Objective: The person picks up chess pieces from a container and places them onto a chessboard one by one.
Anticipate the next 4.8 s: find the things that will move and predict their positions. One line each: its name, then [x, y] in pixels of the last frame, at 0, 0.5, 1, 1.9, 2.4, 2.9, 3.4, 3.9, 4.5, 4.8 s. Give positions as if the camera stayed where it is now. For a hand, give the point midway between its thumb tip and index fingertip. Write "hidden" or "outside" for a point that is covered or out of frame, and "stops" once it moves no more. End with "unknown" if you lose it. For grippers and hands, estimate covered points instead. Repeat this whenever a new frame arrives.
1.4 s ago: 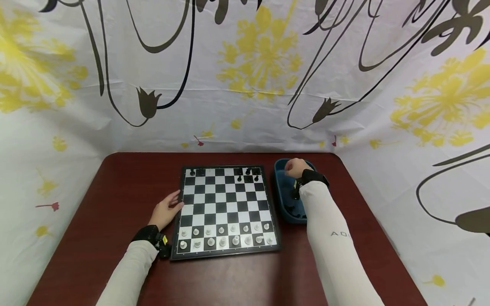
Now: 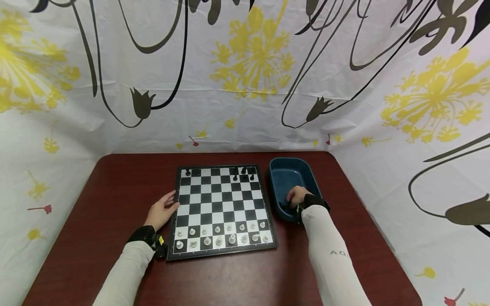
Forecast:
black chess pawn: [288, 203] [288, 204] [293, 189] [271, 168] [243, 168] [228, 173] [224, 177] stops
right hand: [293, 207] [294, 207] [299, 190] [275, 169] [247, 168] [231, 172] [227, 177] [228, 177] [252, 167] [278, 169]

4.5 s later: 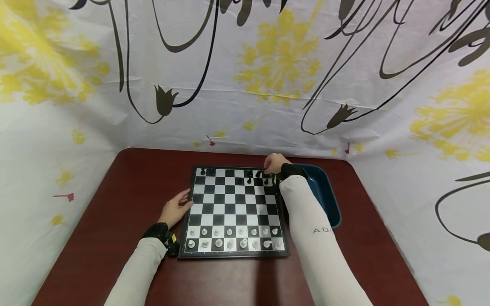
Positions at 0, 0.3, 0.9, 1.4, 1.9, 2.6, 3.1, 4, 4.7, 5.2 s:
black chess king: hidden hidden hidden hidden [299, 211] [303, 204] [306, 191] [292, 168] [259, 163] [247, 166]
right hand: [268, 171] [294, 175] [314, 191] [306, 207] [302, 214] [307, 204] [312, 193] [294, 170] [263, 164] [251, 165]

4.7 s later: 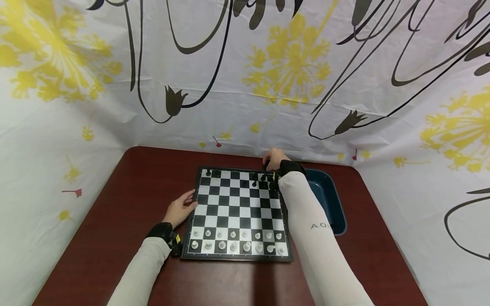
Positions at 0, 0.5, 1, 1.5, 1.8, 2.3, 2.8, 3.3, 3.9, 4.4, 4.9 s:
black chess king: [265, 166] [253, 169] [246, 174] stops
right hand: [269, 167] [256, 168] [250, 173] [247, 173] [248, 173] [248, 170] [264, 160] [285, 165] [308, 181] [307, 205] [306, 215]

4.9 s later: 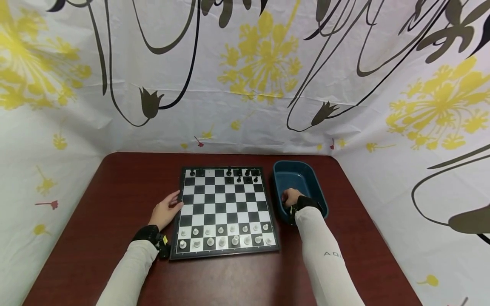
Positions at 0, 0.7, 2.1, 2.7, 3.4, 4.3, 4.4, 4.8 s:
black chess bishop: [285, 204] [294, 189] [282, 169] [257, 156] [225, 164] [208, 173] stops
right hand: [288, 206] [299, 190] [288, 168] [259, 156] [229, 161] [212, 170] stops

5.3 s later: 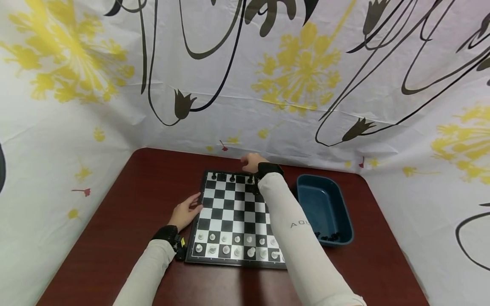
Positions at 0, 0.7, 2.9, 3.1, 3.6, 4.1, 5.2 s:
black chess queen: hidden hidden hidden [335, 206] [316, 184] [296, 172] [250, 171]
right hand: [244, 165] [293, 168] unknown

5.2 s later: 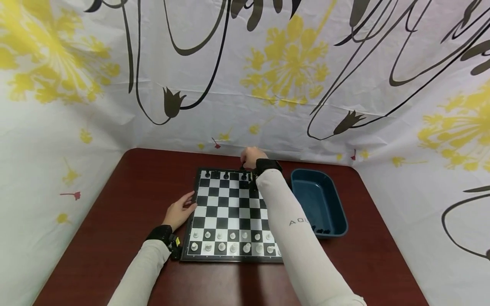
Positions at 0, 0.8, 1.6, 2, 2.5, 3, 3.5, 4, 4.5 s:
black chess queen: [242, 167] [234, 173] stops
right hand: [245, 164] [236, 172] [240, 167] [258, 159] [293, 167] [316, 187] [319, 216] [316, 226] [317, 226]

